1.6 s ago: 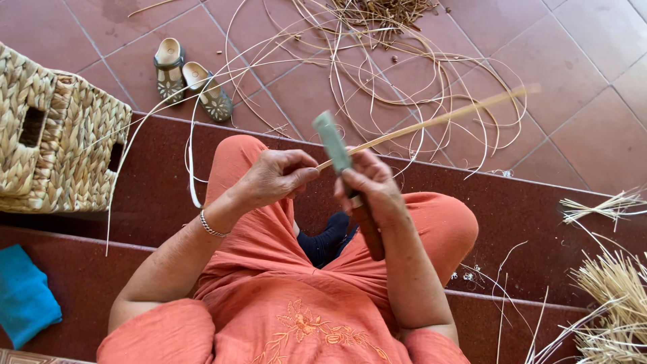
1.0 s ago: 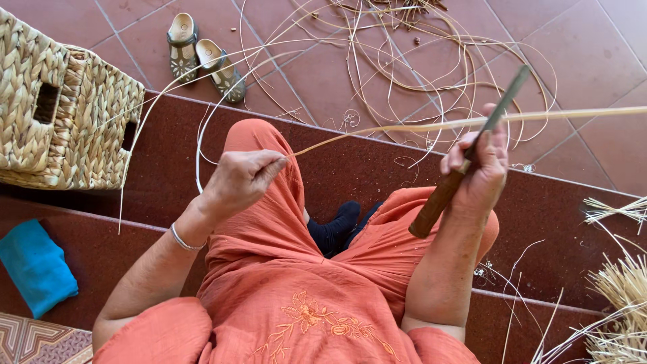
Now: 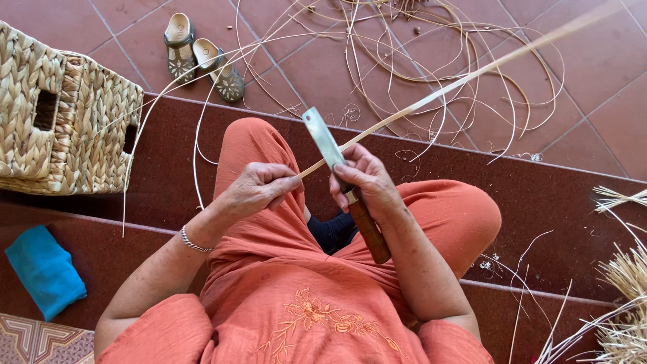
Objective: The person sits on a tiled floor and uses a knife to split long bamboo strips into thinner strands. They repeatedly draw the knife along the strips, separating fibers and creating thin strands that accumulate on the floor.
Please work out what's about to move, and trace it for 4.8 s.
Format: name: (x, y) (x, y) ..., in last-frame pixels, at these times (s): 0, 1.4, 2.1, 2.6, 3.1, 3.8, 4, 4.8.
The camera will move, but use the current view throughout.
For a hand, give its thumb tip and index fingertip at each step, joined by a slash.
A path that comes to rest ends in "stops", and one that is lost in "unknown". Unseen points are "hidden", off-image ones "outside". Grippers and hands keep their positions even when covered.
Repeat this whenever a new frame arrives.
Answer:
knife with wooden handle: (347, 186) (395, 161) (507, 168) (524, 202) (511, 215) (503, 202) (492, 191) (478, 252)
long bamboo strip: (313, 169) (287, 169) (208, 116) hidden hidden hidden hidden hidden
long bamboo strip: (442, 93) (442, 93) (442, 93) (442, 93) (442, 93) (426, 62) (380, 49) (397, 70)
left hand: (296, 181)/(301, 191) (175, 213)/(186, 215) (192, 129)/(201, 121) unknown
right hand: (337, 166)/(334, 160) (400, 138)/(402, 131) (538, 152)/(537, 142) (559, 194)/(563, 178) (539, 209)/(543, 192) (526, 191)/(529, 175) (521, 172)/(524, 154) (520, 254)/(500, 206)

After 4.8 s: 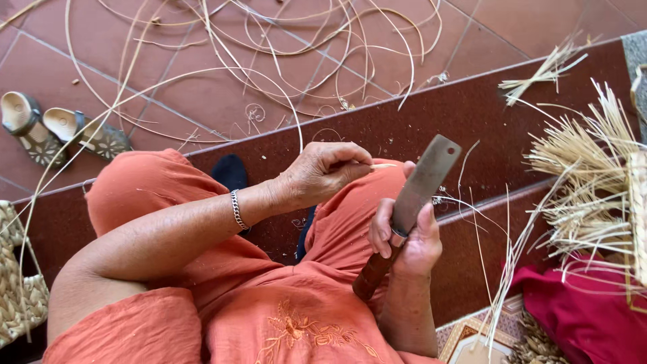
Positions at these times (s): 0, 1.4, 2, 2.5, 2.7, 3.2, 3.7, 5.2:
knife with wooden handle: (405, 218) (412, 188) (393, 187) (387, 182) (385, 185) (386, 183) (380, 185) (368, 183)
long bamboo strip: (253, 71) (241, 43) (261, 66) (253, 58) (252, 57) (253, 59) (252, 58) (242, 55)
left hand: (368, 174)/(372, 166) (378, 141)/(375, 133) (358, 144)/(348, 140) (352, 146)/(343, 143) (350, 146)/(341, 144) (348, 147)/(342, 150) (347, 146)/(339, 149) (343, 150)/(337, 158)
right hand: (439, 207)/(409, 163) (446, 176)/(410, 129) (423, 167)/(380, 135) (414, 167)/(370, 136) (412, 166)/(368, 137) (412, 168)/(367, 138) (408, 167)/(360, 140) (391, 161)/(349, 146)

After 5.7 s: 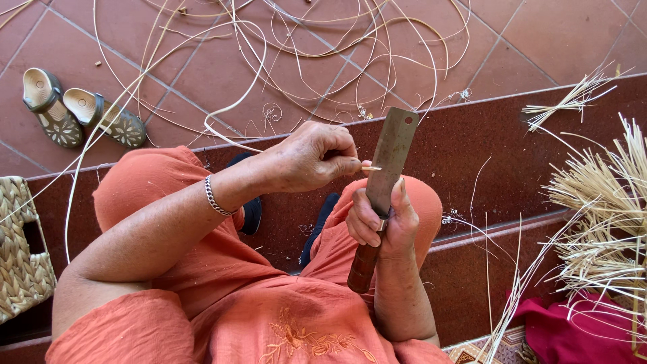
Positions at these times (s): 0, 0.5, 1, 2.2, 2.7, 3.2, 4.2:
knife with wooden handle: (380, 200) (386, 192) (379, 193) (395, 183) (390, 185) (384, 189) hidden
long bamboo strip: (262, 59) (270, 65) (252, 55) (270, 65) (269, 67) (275, 69) (120, 103)
left hand: (357, 166)/(351, 163) (365, 164)/(361, 162) (358, 165)/(347, 160) (358, 162)/(358, 158) (360, 165)/(357, 164) (361, 171)/(358, 166) (260, 333)/(260, 325)
right hand: (406, 182)/(367, 164) (414, 176)/(371, 157) (407, 175)/(357, 156) (420, 171)/(374, 154) (418, 172)/(367, 159) (410, 173)/(367, 161) (410, 269)/(353, 254)

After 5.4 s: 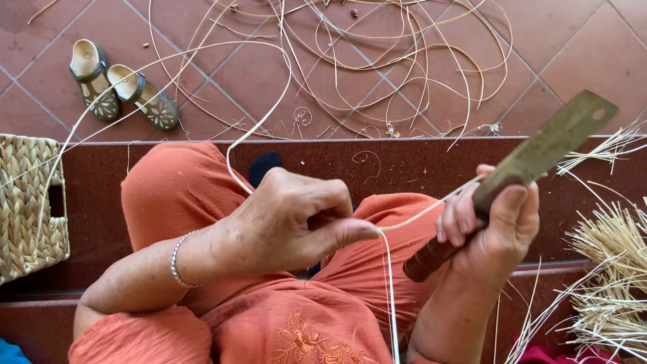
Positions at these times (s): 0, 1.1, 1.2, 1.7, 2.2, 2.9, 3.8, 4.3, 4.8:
knife with wooden handle: (505, 185) (457, 206) (450, 188) (441, 162) (445, 156) (445, 155) (346, 130) (375, 122) (388, 137)
long bamboo strip: (258, 123) (271, 107) (256, 103) (261, 129) (284, 124) (291, 107) (252, 71) (258, 102) (301, 113)
left hand: (369, 239)/(336, 223) (349, 181)/(343, 174) (354, 178)/(343, 169) (371, 171)/(352, 165) (368, 172)/(365, 165) (354, 141)/(356, 139) (318, 114)/(326, 117) (334, 119)/(338, 125) (367, 131)/(376, 129)
right hand: (524, 197)/(484, 179) (472, 215)/(431, 200) (467, 184)/(430, 177) (458, 147)/(428, 148) (459, 141)/(433, 145) (474, 133)/(442, 118) (351, 104)/(331, 112) (383, 95)/(365, 106) (399, 104)/(376, 106)

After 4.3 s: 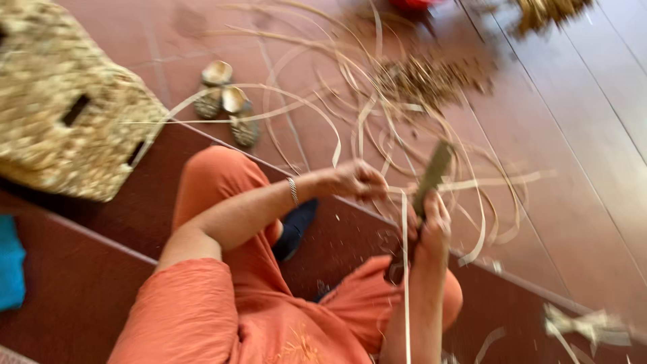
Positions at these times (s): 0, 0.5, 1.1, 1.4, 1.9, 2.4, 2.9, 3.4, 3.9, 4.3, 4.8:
knife with wooden handle: (419, 210) (424, 227) (430, 250) (434, 255) (433, 261) (430, 246) (438, 243) (439, 239) (405, 226) (429, 232) (445, 260)
long bamboo strip: (339, 157) (367, 178) (395, 221) (399, 216) (392, 218) (418, 211) (432, 210) (436, 210) (458, 203) (405, 204) (419, 225)
left hand: (389, 193)/(389, 200) (415, 212)/(421, 215) (412, 234)/(412, 236) (412, 227)/(411, 229) (408, 231)/(405, 231) (426, 212)/(425, 212) (440, 231)/(453, 206) (436, 228)/(471, 184) (518, 179)/(514, 174) (446, 284)/(500, 296) (396, 222)/(411, 216)
right hand: (433, 193)/(416, 195) (442, 206)/(422, 200) (450, 219)/(431, 213) (458, 222)/(438, 216) (461, 231)/(447, 227) (455, 221)/(433, 211) (464, 225)/(446, 214) (469, 215)/(451, 214) (421, 195)/(406, 197) (462, 218)/(444, 211) (473, 264)/(436, 248)

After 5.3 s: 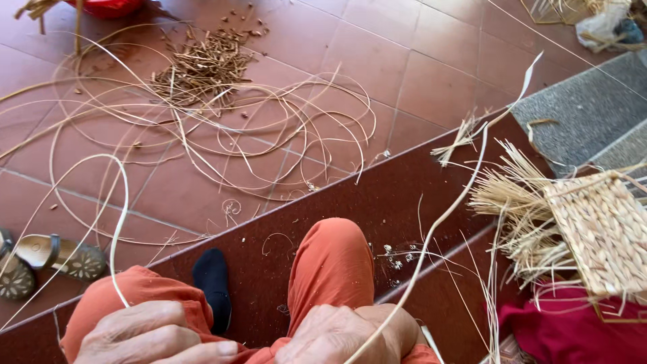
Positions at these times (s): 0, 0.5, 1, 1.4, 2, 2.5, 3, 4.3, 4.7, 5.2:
knife with wooden handle: (339, 239) (372, 252) (380, 224) (373, 210) (376, 232) (334, 211) (333, 194) (353, 190) (341, 192) (315, 207)
long bamboo strip: (121, 293) (299, 286) (332, 260) (327, 242) (302, 210) (304, 206) (299, 199) (278, 194) (269, 169) (296, 195)
left hand: (208, 349)/(214, 324) (281, 287)/(288, 270) (326, 261)/(326, 249) (326, 247)/(323, 241) (299, 215)/(299, 209) (295, 210)/(297, 204) (296, 203)/(298, 202) (288, 197)/(294, 199) (271, 170)/(273, 166) (295, 199)/(291, 194)
right hand: outside (394, 249)/(352, 249) (403, 212)/(368, 211) (392, 190)/(361, 188) (394, 214)/(350, 195) (351, 193)/(316, 201) (343, 168)/(318, 173) (358, 151)/(346, 158) (355, 160)/(322, 159) (326, 188)/(299, 191)

